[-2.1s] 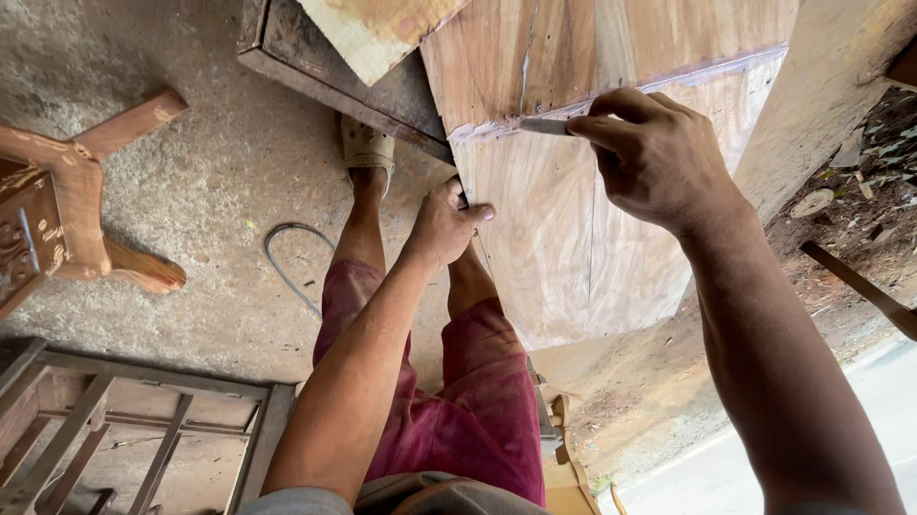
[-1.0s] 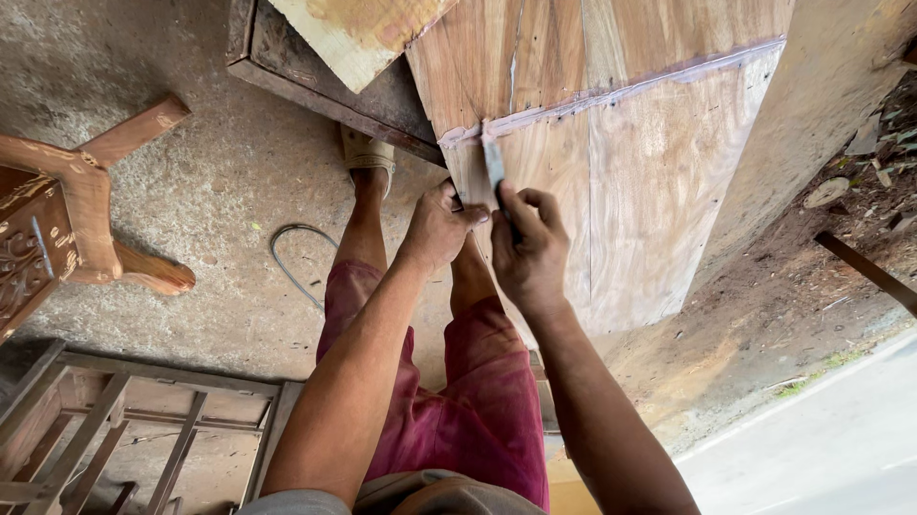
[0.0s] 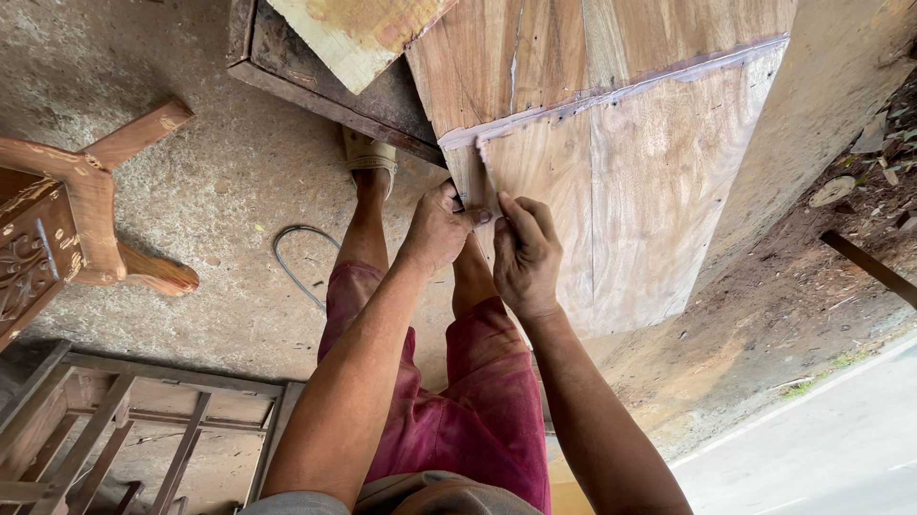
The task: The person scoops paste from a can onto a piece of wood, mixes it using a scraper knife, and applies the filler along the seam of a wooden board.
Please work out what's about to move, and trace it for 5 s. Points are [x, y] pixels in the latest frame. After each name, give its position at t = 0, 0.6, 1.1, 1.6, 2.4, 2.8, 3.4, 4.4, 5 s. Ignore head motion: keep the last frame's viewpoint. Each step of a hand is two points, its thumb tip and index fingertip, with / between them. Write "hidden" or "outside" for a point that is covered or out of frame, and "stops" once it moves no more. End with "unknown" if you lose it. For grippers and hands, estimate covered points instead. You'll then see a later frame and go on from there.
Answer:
metal scraper knife: [496, 189] [542, 169] [479, 188] [496, 188] [513, 182] [496, 183] [468, 182] [562, 170] [628, 140]
large wooden board with seam: [596, 119] [595, 121] [597, 118] [598, 117] [596, 117] [596, 115] [596, 119] [615, 116] [620, 110]
right hand: [501, 216]/[498, 192] [562, 198]/[553, 168] [504, 214]/[489, 186] [513, 217]/[505, 190] [531, 212]/[523, 188] [517, 220]/[509, 187] [498, 221]/[491, 189] [596, 201]/[593, 170] [630, 177]/[636, 153]

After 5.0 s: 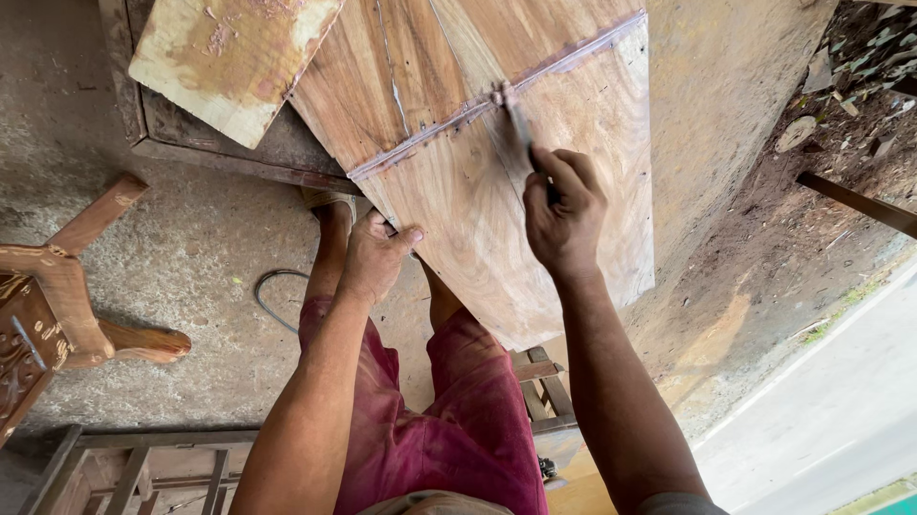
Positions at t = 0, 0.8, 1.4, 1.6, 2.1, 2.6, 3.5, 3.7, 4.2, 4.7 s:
metal scraper knife: [524, 140] [533, 144] [522, 154] [457, 186] [464, 170] [551, 142] [508, 177] [472, 168] [353, 64] [243, 118]
large wooden board with seam: [496, 117] [493, 114] [496, 114] [493, 114] [496, 112] [503, 101] [490, 106] [471, 65] stops
small mixing plank with pink filler: [234, 50] [234, 50] [234, 50] [234, 50] [234, 50] [234, 50] [234, 50] [234, 50] outside [171, 29]
left hand: [419, 232]/[418, 217] [420, 231]/[417, 218] [421, 233]/[418, 219] [422, 233]/[417, 217] [421, 232]/[418, 221] [420, 236]/[415, 211] [420, 233]/[417, 221] [365, 240]/[356, 230] [282, 130]/outside [269, 189]/[90, 128]
right hand: [536, 174]/[535, 151] [531, 187]/[525, 167] [523, 202]/[512, 175] [495, 210]/[476, 187] [504, 207]/[485, 176] [581, 166]/[573, 141] [527, 204]/[519, 187] [496, 198]/[487, 182] [381, 107]/[375, 85] [287, 155]/[271, 123]

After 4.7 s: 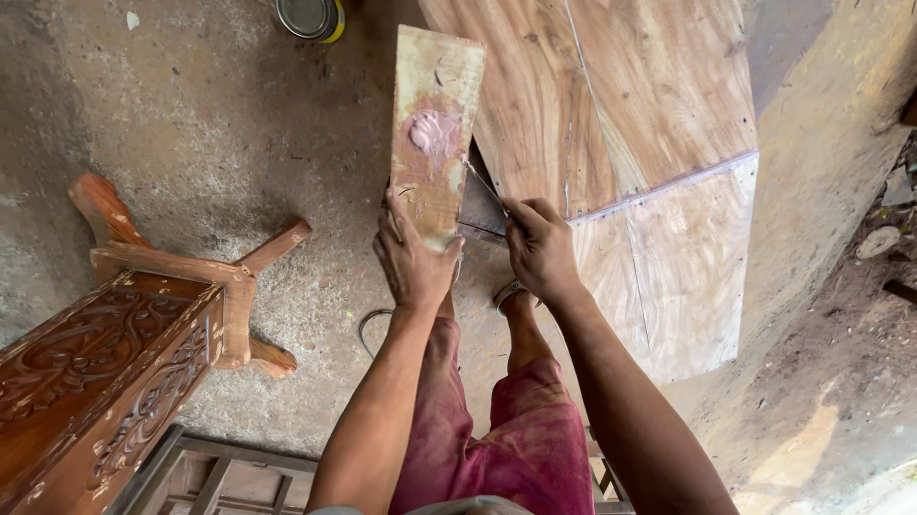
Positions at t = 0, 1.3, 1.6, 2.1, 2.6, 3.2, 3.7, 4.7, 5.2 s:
metal scraper knife: [490, 193] [761, 252] [768, 242] [788, 230] [805, 203] [752, 141] [742, 142] [647, 194] [663, 186]
large wooden board with seam: [619, 160] [585, 168] [580, 161] [615, 157] [621, 137] [635, 142] [629, 144] [624, 170] [619, 168]
left hand: [464, 238]/[383, 191] [493, 234]/[410, 197] [496, 232]/[409, 193] [615, 215]/[629, 127] [629, 206]/[630, 103] [632, 213]/[629, 110] [623, 177]/[628, 109] [604, 148]/[627, 110] [616, 159]/[629, 110]
right hand: [512, 217]/[505, 198] [744, 255]/[733, 280] [746, 248]/[734, 268] [767, 233]/[757, 260] [779, 210]/[770, 232] [754, 162]/[753, 151] [747, 167]/[745, 155] [660, 216]/[654, 203] [674, 213]/[666, 190]

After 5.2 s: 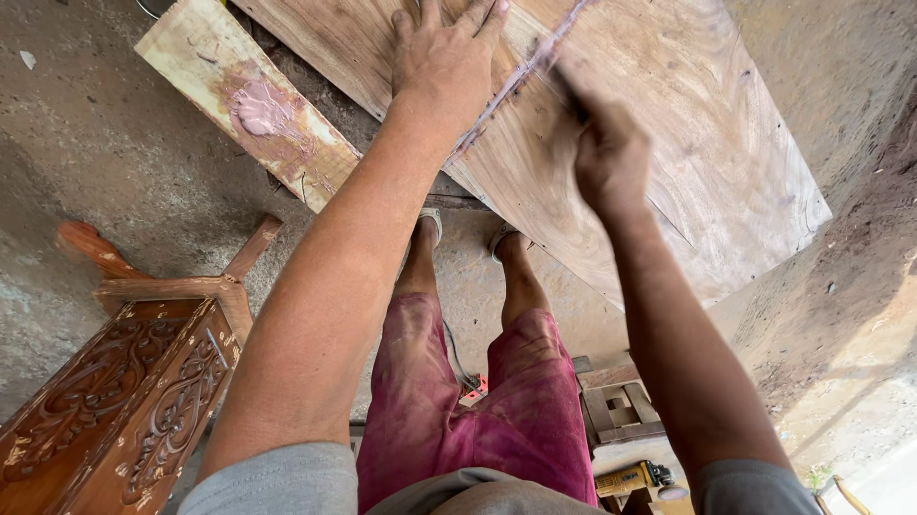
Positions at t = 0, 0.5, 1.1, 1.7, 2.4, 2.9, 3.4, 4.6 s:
metal scraper knife: [569, 90] [526, 242] [590, 276] [665, 324] outside outside outside outside
large wooden board with seam: [530, 79] [524, 65] [521, 75] [530, 72] [703, 56] outside outside outside
left hand: [501, 72]/[502, 1] [478, 63]/outside [392, 96]/[479, 74] [456, 161]/[505, 128] [547, 59]/[552, 54] unknown
right hand: [593, 120]/[573, 95] [504, 258]/[514, 260] [575, 273]/[578, 257] [623, 318]/[629, 287] outside outside outside outside/[841, 14]

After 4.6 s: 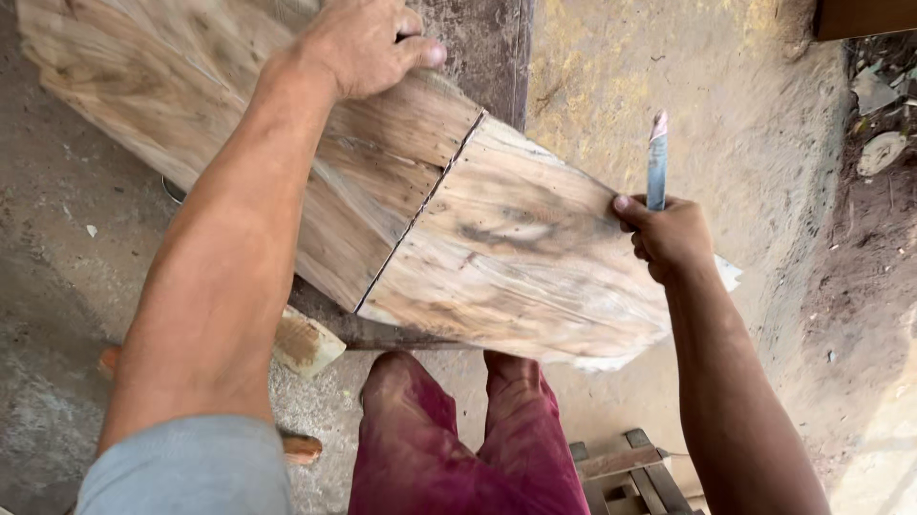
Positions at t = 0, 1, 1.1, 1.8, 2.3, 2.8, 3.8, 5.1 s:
metal scraper knife: [656, 172] [620, 156] [632, 162] [621, 155] [497, 190] [452, 165] [450, 158] [449, 192]
large wooden board with seam: [408, 193] [364, 161] [375, 168] [406, 177] [393, 182] [408, 194] [414, 190] [419, 186]
left hand: [441, 61]/[418, 49] [428, 222]/[365, 142] [433, 256]/[368, 178] [432, 267]/[352, 209] [432, 265]/[350, 206] [435, 259]/[345, 208] stops
right hand: [620, 204]/[623, 222] [594, 185]/[612, 213] [598, 185]/[616, 212] [597, 186]/[610, 208] [522, 199]/[516, 186] [475, 151]/[460, 158] [477, 133]/[459, 150] [465, 211]/[452, 195]

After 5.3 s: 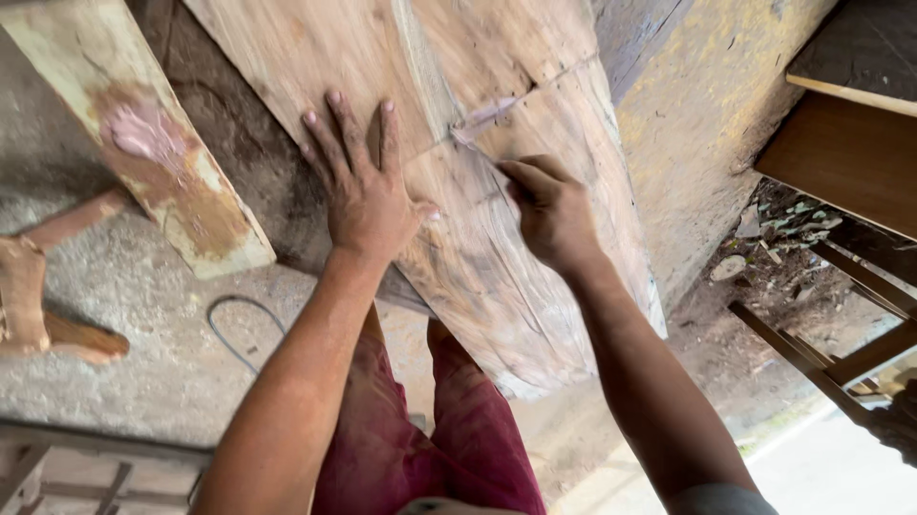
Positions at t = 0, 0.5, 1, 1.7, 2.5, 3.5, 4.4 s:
metal scraper knife: [491, 160] [533, 165] [484, 143] [489, 137] [489, 137] [502, 161] [448, 161]
left hand: [443, 209]/[384, 97] [441, 215]/[378, 106] [443, 224]/[369, 115] [414, 220]/[356, 128] [396, 225]/[322, 147] stops
right hand: [514, 182]/[508, 161] [549, 181]/[545, 168] [518, 151]/[501, 144] [543, 128]/[506, 136] [527, 133]/[510, 136] [504, 183]/[496, 168] [484, 155]/[465, 159]

